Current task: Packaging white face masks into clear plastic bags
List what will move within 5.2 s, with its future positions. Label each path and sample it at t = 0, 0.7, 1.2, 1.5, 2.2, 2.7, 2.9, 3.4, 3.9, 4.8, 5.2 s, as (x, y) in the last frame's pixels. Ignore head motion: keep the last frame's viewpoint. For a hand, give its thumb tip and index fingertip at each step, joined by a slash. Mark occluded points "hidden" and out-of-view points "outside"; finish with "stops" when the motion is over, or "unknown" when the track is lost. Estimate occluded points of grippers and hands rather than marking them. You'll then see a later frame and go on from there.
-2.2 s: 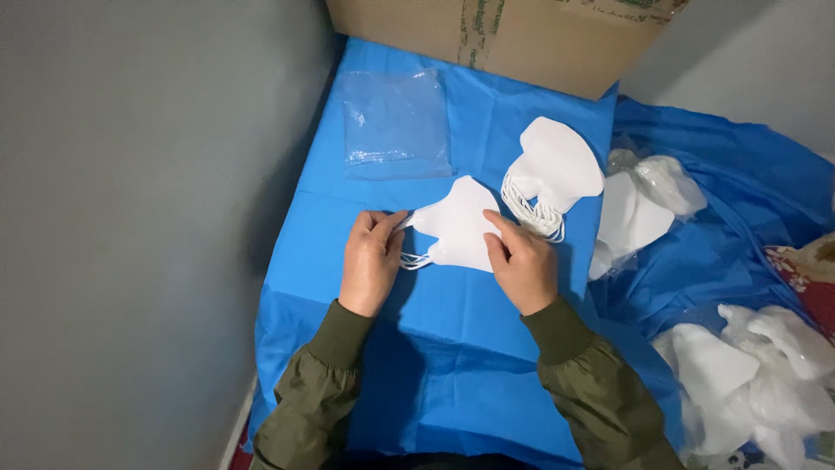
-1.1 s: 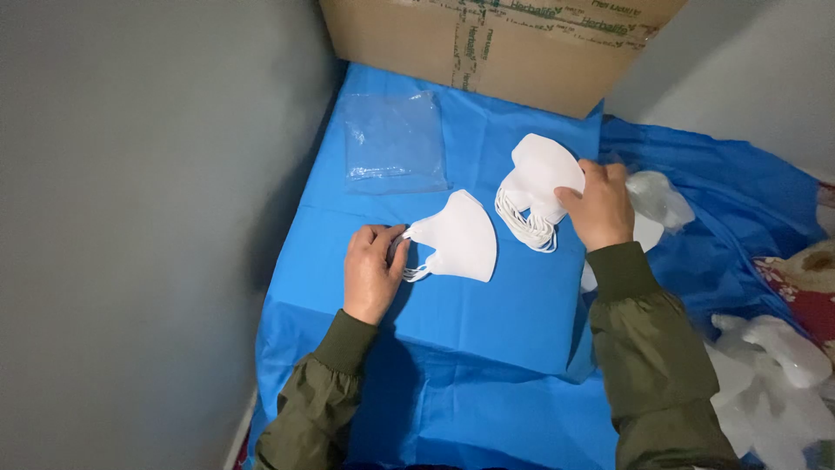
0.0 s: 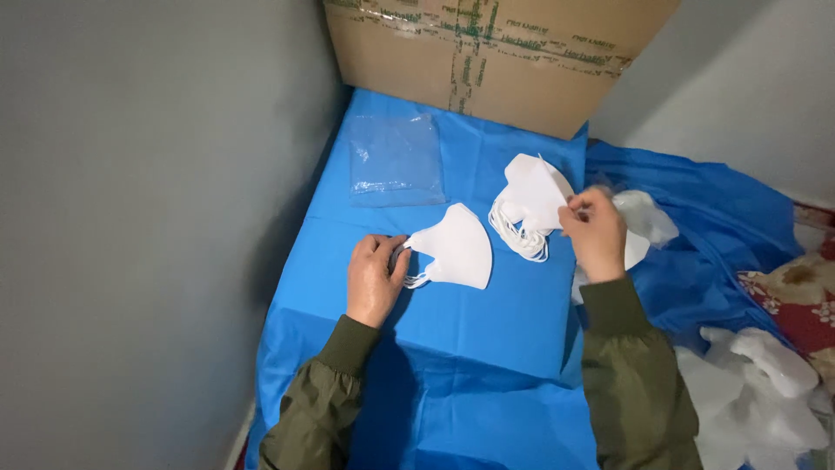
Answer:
white face mask: (538, 193) (480, 253) (462, 241) (453, 241) (451, 239) (451, 239) (451, 239) (451, 239) (451, 239) hidden hidden
white face mask: hidden (540, 190) (540, 190) (540, 190) (540, 190) (533, 188) (532, 190) (534, 195) (471, 246) (453, 245) (459, 245)
left hand: (407, 251)/(405, 242) (440, 257)/(436, 225) (399, 251)/(402, 230) (405, 262)/(404, 240) (414, 248)/(400, 228) (411, 244)/(400, 229) (412, 246)/(402, 231) (411, 248)/(402, 231) (431, 264)/(421, 227) (404, 253)/(403, 236) (415, 251)/(404, 235)
right hand: (559, 212)/(569, 211) (494, 276)/(513, 255) (486, 252)/(479, 233) (477, 257)/(474, 238) (552, 205)/(561, 186) (548, 201)/(561, 185) (549, 202)/(558, 195) (555, 212)/(566, 210) (486, 264)/(493, 247) (480, 257)/(475, 241) (547, 215)/(554, 198)

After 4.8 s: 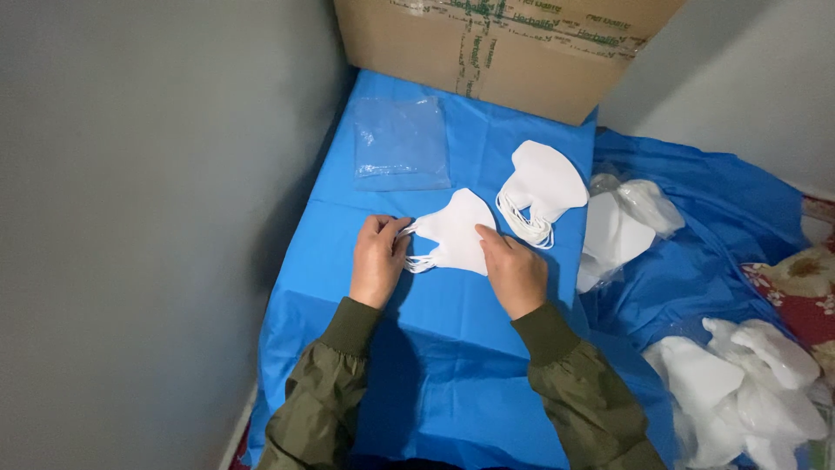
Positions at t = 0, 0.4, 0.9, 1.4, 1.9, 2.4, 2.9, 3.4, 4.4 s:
white face mask: (548, 178) (548, 178) (543, 177) (542, 177) (554, 174) (566, 182) (558, 175) (530, 203) (462, 223)
white face mask: hidden hidden hidden hidden hidden hidden (583, 157) (568, 180) (568, 180)
left hand: (407, 239)/(407, 222) (419, 236)/(408, 220) (415, 237)/(408, 224) (415, 235)/(408, 221) (415, 236)/(408, 220) (414, 236)/(408, 223) (412, 236)/(409, 223) (436, 251)/(411, 196) (405, 240)/(409, 225)
right hand: (484, 244)/(480, 228) (554, 202)/(562, 185) (559, 186)/(580, 172) (559, 190)/(572, 184) (572, 193)/(572, 170) (585, 191)/(592, 159) (583, 189)/(592, 179) (567, 234)/(567, 230) (489, 237)/(484, 220)

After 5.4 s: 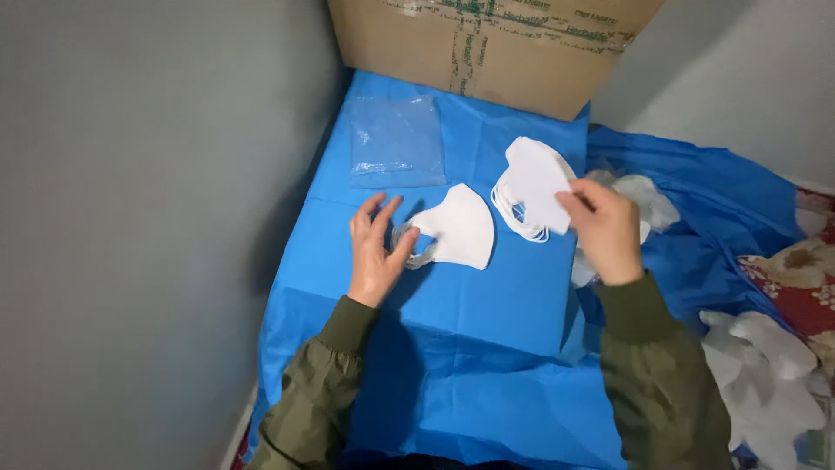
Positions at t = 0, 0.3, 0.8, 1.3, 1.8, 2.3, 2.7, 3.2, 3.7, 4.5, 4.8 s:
white face mask: (539, 185) (479, 222) (459, 226) (461, 227) (461, 227) (461, 227) (461, 227) (461, 227) (461, 227) hidden hidden
white face mask: hidden (540, 173) (540, 173) (540, 173) (534, 171) (532, 171) (536, 169) (542, 166) (481, 210) (460, 224) (459, 227)
left hand: (418, 232)/(402, 199) (441, 238)/(425, 194) (406, 234)/(406, 215) (411, 234)/(403, 215) (415, 235)/(405, 216) (416, 236)/(405, 216) (416, 237)/(405, 218) (417, 237)/(406, 217) (442, 240)/(416, 183) (409, 229)/(409, 210) (405, 239)/(404, 220)
right hand: (561, 193)/(560, 192) (510, 235)/(509, 213) (485, 235)/(480, 215) (537, 192)/(547, 174) (546, 186)/(571, 166) (547, 187)/(558, 187) (554, 187)/(563, 182) (571, 183)/(579, 162) (527, 227)/(524, 205) (490, 252)/(484, 224) (486, 252)/(479, 230)

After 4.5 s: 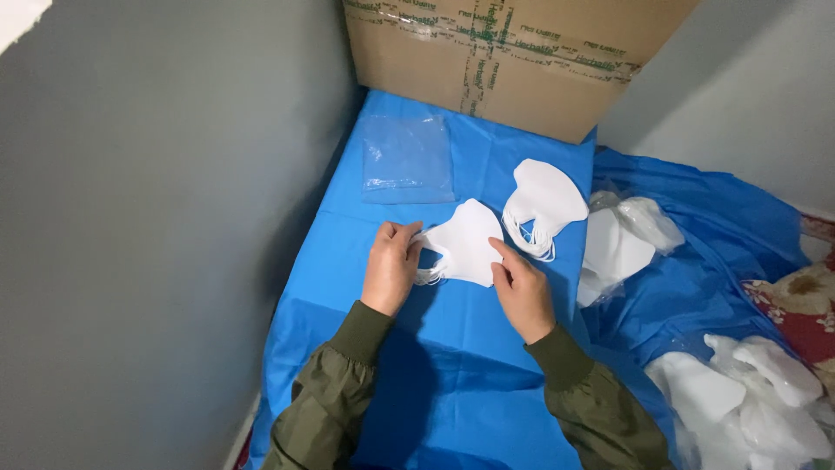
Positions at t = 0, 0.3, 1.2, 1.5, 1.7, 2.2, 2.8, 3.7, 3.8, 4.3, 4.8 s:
white face mask: (548, 196) (548, 196) (543, 187) (552, 188) (552, 190) (546, 200) (489, 229) (464, 240) stops
left hand: (417, 244)/(418, 226) (413, 254)/(413, 235) (424, 249)/(415, 232) (427, 253)/(418, 233) (428, 260)/(417, 236) (425, 260)/(412, 234) (432, 246)/(430, 221) (410, 255)/(415, 235) (418, 251)/(415, 231) stops
right hand: (497, 269)/(492, 242) (493, 269)/(486, 247) (560, 207)/(577, 189) (565, 211)/(576, 204) (563, 213)/(574, 210) (568, 227)/(579, 230) (511, 260)/(513, 251) (491, 260)/(484, 243) (496, 258)/(490, 240) (558, 209)/(579, 190) (558, 208)/(568, 207)

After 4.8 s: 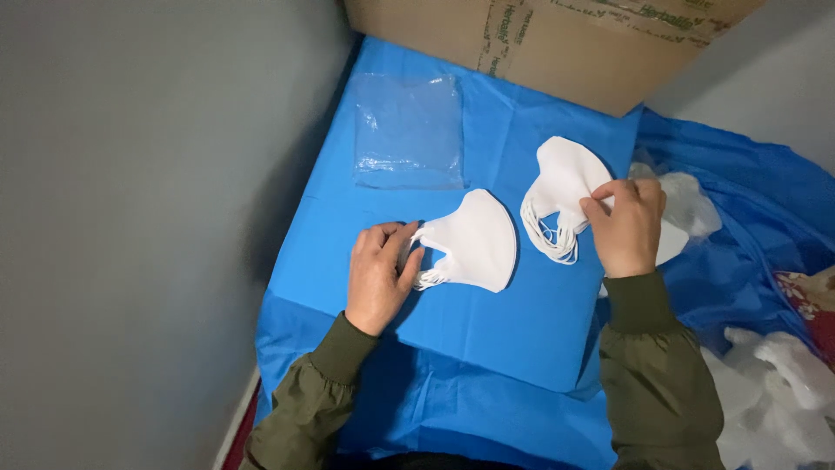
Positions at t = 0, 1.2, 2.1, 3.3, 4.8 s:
white face mask: (570, 178) (490, 237) (475, 240) (477, 241) hidden
white face mask: hidden (576, 182) (576, 182) (569, 180) (477, 238)
left hand: (419, 250)/(415, 229) (440, 260)/(434, 215) (413, 245)/(416, 227) (419, 245)/(413, 220) (417, 239)/(418, 215)
right hand: (585, 200)/(597, 199) (524, 259)/(525, 222) (507, 251)/(499, 231) (588, 198)/(599, 198) (501, 259)/(501, 233)

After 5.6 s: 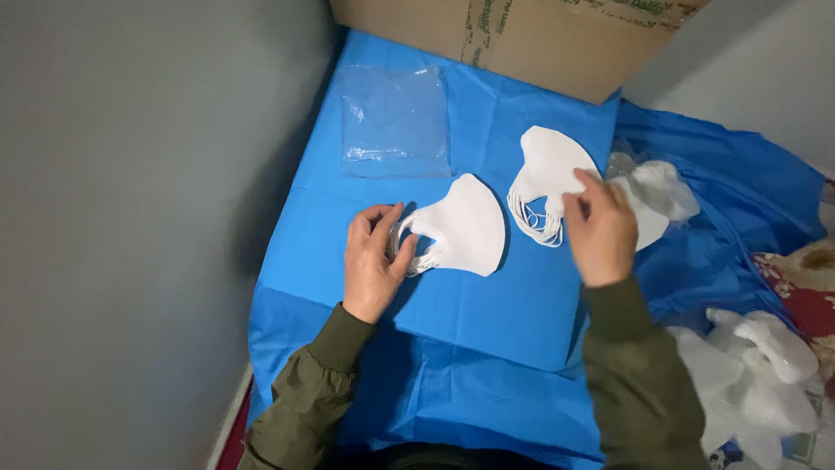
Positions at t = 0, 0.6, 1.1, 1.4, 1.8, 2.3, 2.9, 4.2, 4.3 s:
white face mask: (555, 166) (554, 165) (557, 163) (556, 165) (522, 198) (477, 219) (465, 223) stops
left hand: (410, 234)/(402, 206) (410, 236)/(402, 210) (410, 236)/(402, 210) (410, 236)/(402, 211) (416, 239)/(393, 190) (405, 230)/(405, 200) (407, 229)/(406, 206) stops
right hand: (570, 194)/(577, 174) (578, 182)/(592, 176) (579, 180)/(601, 158) (579, 180)/(596, 160) (565, 203)/(562, 196) (514, 240)/(523, 200) (500, 240)/(495, 215) (570, 184)/(591, 169) (572, 184)/(592, 171)

